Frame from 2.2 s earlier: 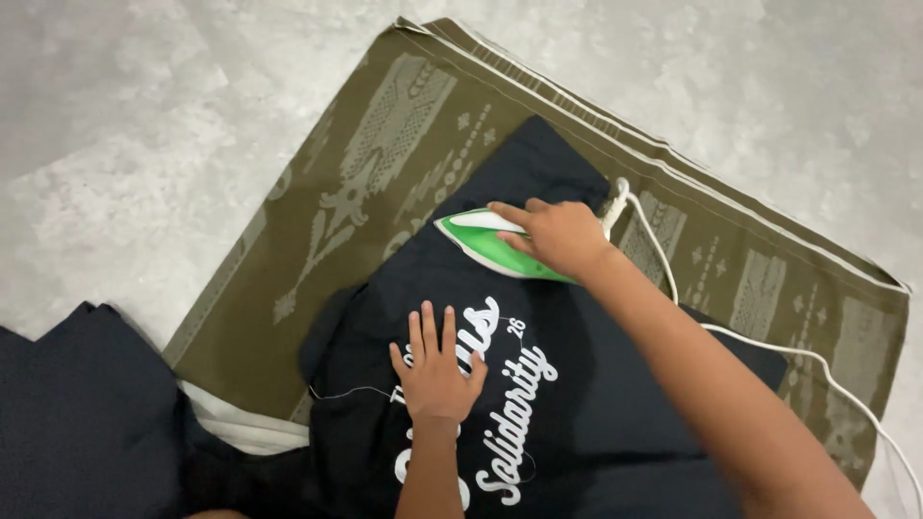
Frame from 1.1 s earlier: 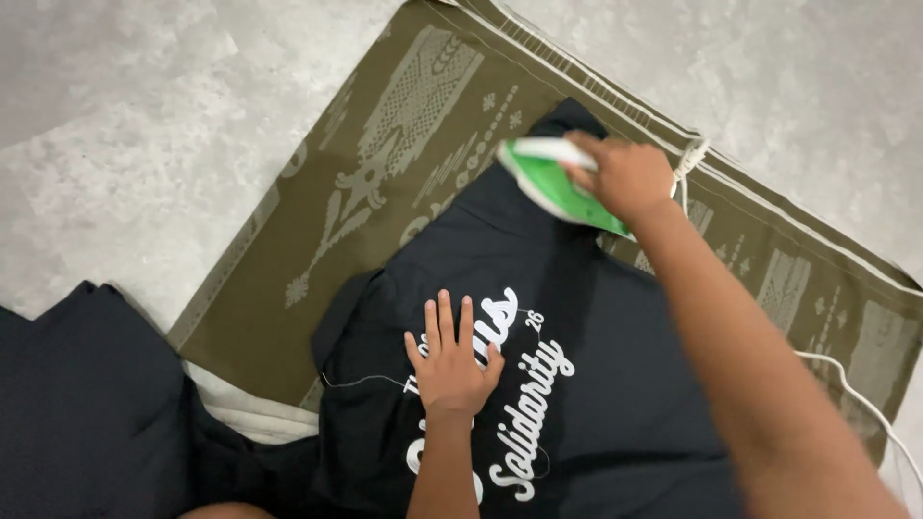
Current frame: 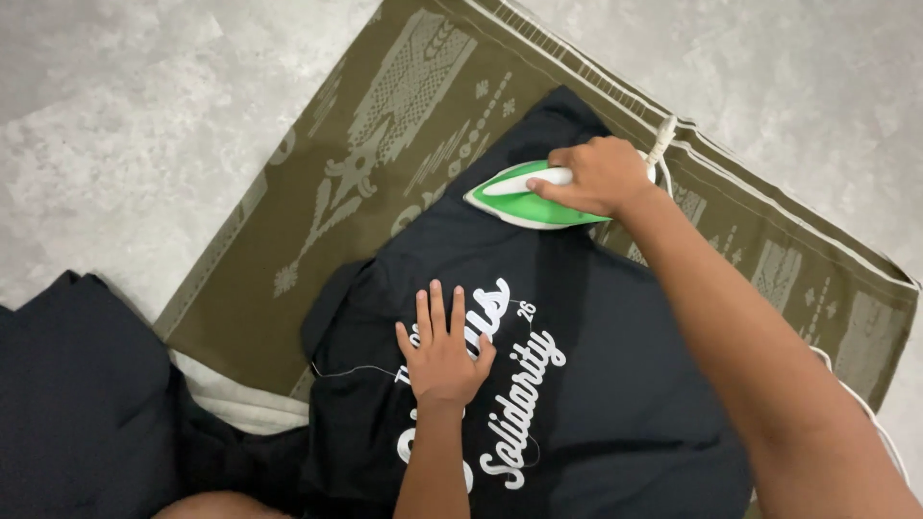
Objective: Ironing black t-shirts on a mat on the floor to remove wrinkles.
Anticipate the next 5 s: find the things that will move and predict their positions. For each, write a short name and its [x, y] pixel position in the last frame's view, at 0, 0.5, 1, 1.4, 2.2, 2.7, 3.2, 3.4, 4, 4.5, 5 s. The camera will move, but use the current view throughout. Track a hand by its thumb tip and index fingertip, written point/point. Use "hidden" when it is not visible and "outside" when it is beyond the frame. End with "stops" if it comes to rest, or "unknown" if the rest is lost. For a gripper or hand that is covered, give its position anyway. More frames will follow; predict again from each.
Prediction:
green and white clothes iron: [548, 195] [535, 193] [577, 155] [582, 156] [568, 263] [661, 332] [788, 400] [790, 414] [748, 407] [668, 394] [726, 444]
left hand: [479, 338]/[458, 291] [480, 338]/[460, 289] [480, 338]/[457, 289] [479, 336]/[459, 288] [477, 333]/[455, 288] [480, 339]/[460, 290] [482, 344]/[465, 299] [481, 352]/[464, 309] [567, 457]/[543, 396] [569, 460]/[544, 399] [561, 457]/[534, 394]
right hand: [533, 191]/[559, 179] [511, 194]/[544, 173] [555, 122]/[600, 132] [565, 129]/[608, 133] [553, 250]/[595, 247] [654, 310]/[689, 319] [795, 385]/[825, 401] [787, 395]/[815, 402] [726, 401]/[749, 387] [649, 386]/[677, 372] [701, 441]/[731, 433]

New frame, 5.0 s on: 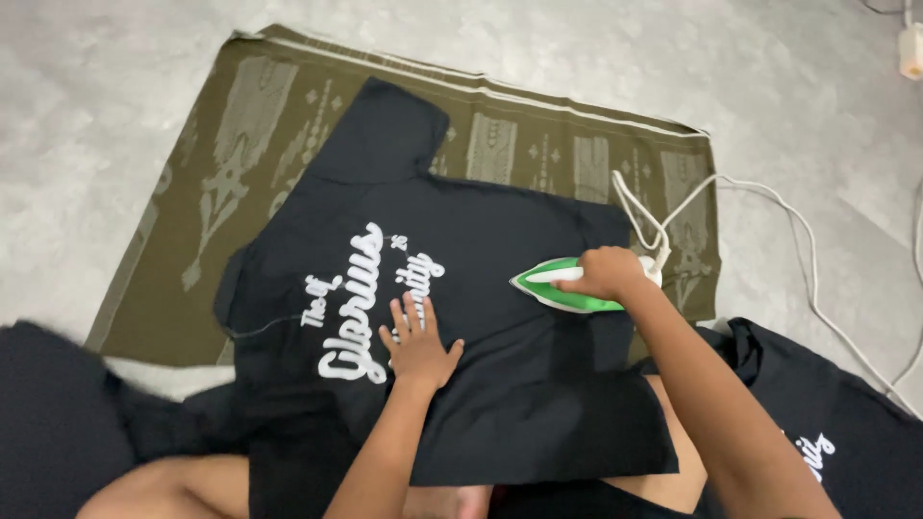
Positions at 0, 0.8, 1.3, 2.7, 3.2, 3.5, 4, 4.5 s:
green and white clothes iron: [580, 283] [480, 251] [656, 239] [449, 268] [317, 221] [305, 215] [405, 220] [599, 261]
left hand: [458, 342]/[423, 303] [455, 344]/[420, 310] [465, 350]/[428, 311] [419, 378]/[409, 367] [435, 369]/[407, 364] [435, 372]/[410, 369] stops
right hand: [555, 284]/[587, 276] [451, 228]/[492, 235] [642, 197]/[677, 227] [428, 277]/[468, 259] [285, 204]/[339, 200] [272, 202]/[321, 197] [378, 201]/[426, 207] [579, 238]/[623, 255]

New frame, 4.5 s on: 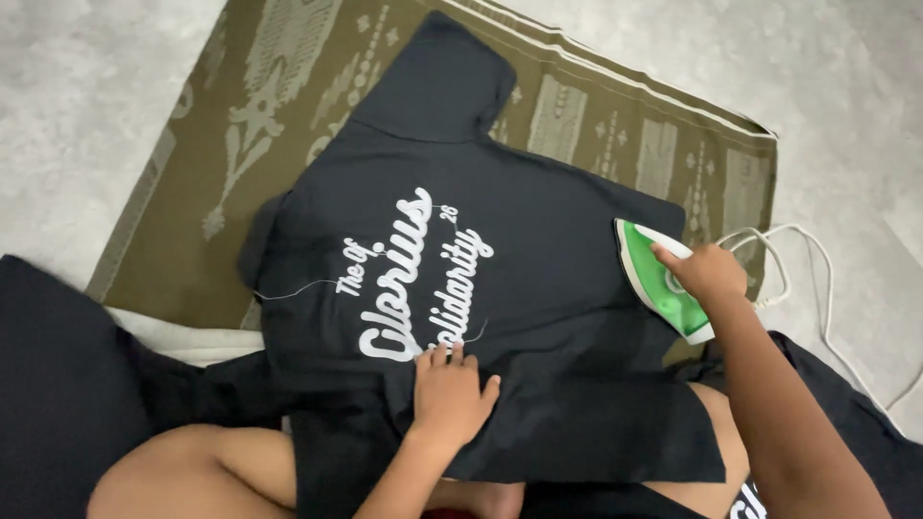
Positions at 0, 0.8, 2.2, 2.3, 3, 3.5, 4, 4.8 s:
green and white clothes iron: [668, 277] [524, 272] [699, 275] [698, 268] [613, 227] [622, 228] [667, 235] [642, 267]
left hand: [495, 379]/[464, 365] [493, 377]/[465, 360] [494, 400]/[478, 386] [496, 397]/[476, 390] [548, 336]/[528, 376] [556, 329]/[536, 372] [565, 328]/[549, 370] [550, 332]/[532, 373]
right hand: [654, 250]/[692, 275] [496, 278]/[530, 261] [680, 256]/[719, 272] [679, 248]/[715, 263] [586, 212]/[623, 218] [592, 214]/[627, 217] [643, 222]/[682, 229] [616, 257]/[658, 261]

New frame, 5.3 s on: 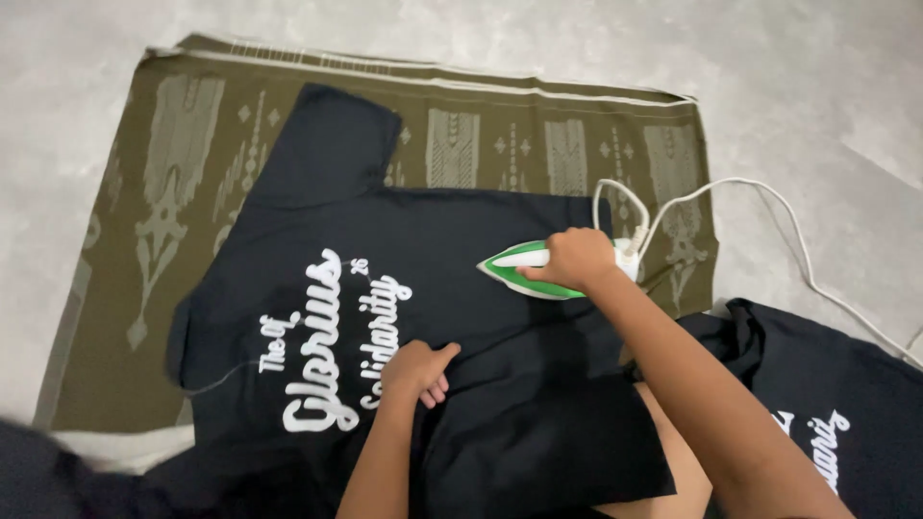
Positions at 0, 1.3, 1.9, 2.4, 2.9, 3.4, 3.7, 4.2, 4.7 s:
green and white clothes iron: [551, 268] [300, 281] [288, 286] [269, 302] [253, 292] [207, 302] [218, 313] [216, 301] [211, 314]
left hand: [455, 350]/[445, 390] [446, 354]/[448, 380] [287, 399]/[268, 370] [291, 392]/[271, 370] [293, 392]/[272, 371] [303, 391]/[276, 369] [311, 382]/[271, 370] [314, 390]/[284, 370] [299, 421]/[287, 387]
right hand: [524, 273]/[559, 257] [261, 298]/[312, 265] [243, 299]/[304, 265] [221, 312]/[283, 277] [206, 291]/[274, 270] [154, 309]/[222, 274] [162, 320]/[229, 278] [159, 301]/[238, 270] [157, 324]/[225, 281]

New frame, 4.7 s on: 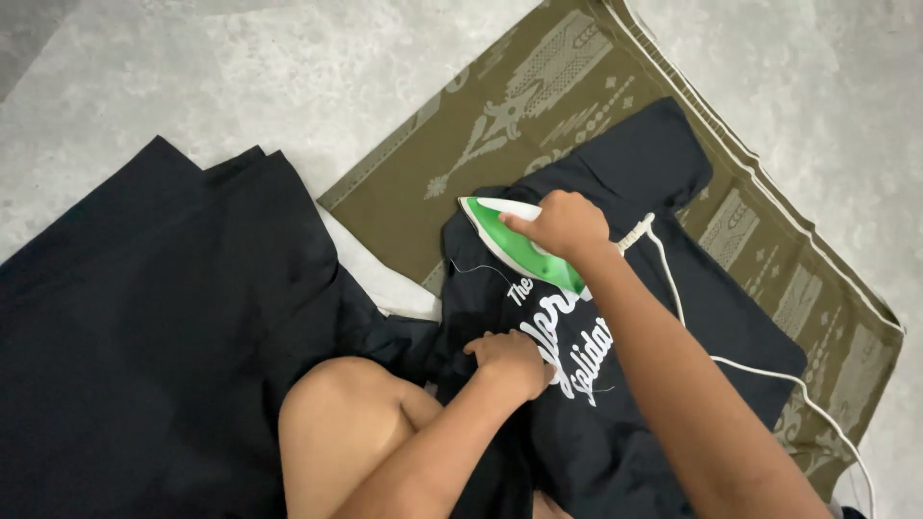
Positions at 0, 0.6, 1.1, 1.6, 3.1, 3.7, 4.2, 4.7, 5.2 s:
green and white clothes iron: [528, 242] [496, 260] [477, 269] [476, 267] [575, 232] [584, 226] [633, 270] [647, 283] [594, 220]
left hand: [532, 377]/[513, 336] [540, 367]/[512, 332] [537, 366]/[512, 328] [549, 370]/[514, 336] [545, 359]/[509, 360] [542, 358]/[507, 357] [546, 361]/[508, 356] [550, 361]/[512, 356] [541, 343]/[510, 347]
right hand: [500, 221]/[547, 224] [468, 249]/[508, 243] [451, 266]/[492, 255] [450, 263]/[494, 257] [554, 200]/[597, 219] [560, 196]/[607, 209] [616, 248]/[657, 267] [629, 253]/[663, 276] [576, 188]/[616, 207]

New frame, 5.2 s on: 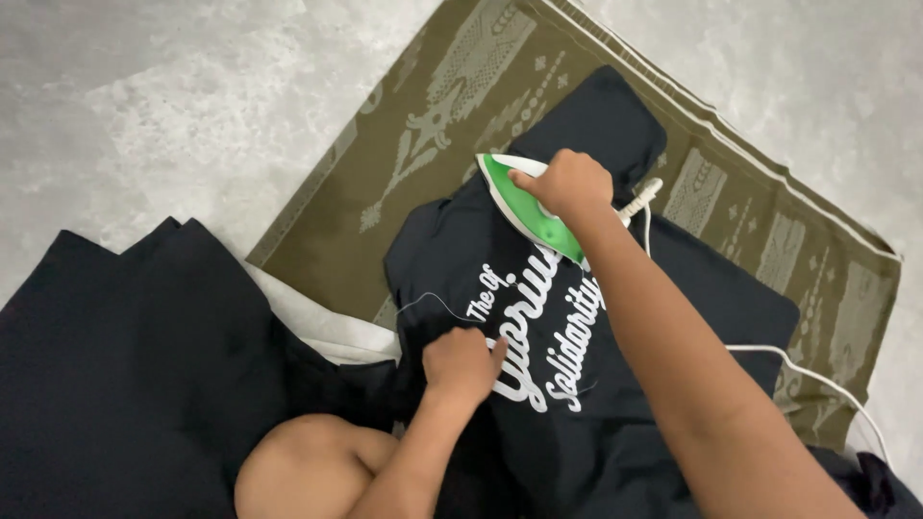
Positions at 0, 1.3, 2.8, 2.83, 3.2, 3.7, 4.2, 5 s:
green and white clothes iron: [537, 203] [614, 302] [761, 353] [755, 350] [634, 270] [624, 262] [796, 372] [713, 323]
left hand: [500, 348]/[472, 356] [484, 351]/[456, 344] [488, 350]/[453, 358] [488, 350]/[453, 358] [491, 347]/[456, 344] [481, 344]/[454, 358] [450, 340]/[437, 362] [456, 342]/[444, 330]
right hand: [507, 174]/[559, 183] [591, 276]/[630, 286] [747, 325]/[786, 354] [741, 323]/[780, 349] [611, 251]/[653, 260] [606, 241]/[647, 258] [782, 341]/[818, 374] [689, 303]/[731, 322]

